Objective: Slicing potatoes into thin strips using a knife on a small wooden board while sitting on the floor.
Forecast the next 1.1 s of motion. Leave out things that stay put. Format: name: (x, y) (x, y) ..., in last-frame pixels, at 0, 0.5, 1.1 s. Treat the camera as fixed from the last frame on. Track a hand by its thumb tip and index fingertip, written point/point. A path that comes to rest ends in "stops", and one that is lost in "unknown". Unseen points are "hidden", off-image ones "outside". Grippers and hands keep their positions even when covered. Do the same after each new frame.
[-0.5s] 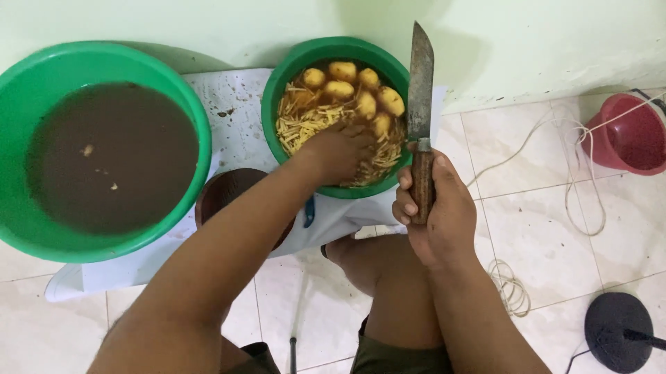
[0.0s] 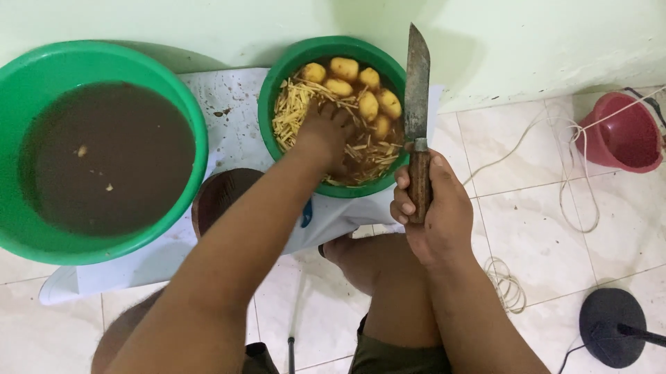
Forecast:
large knife with wooden handle: (417, 126) (417, 124) (402, 126)
handful of potato strips: hidden (345, 113) (336, 97)
left hand: (344, 171)/(349, 126) (343, 142)/(355, 126) (336, 116)/(332, 78)

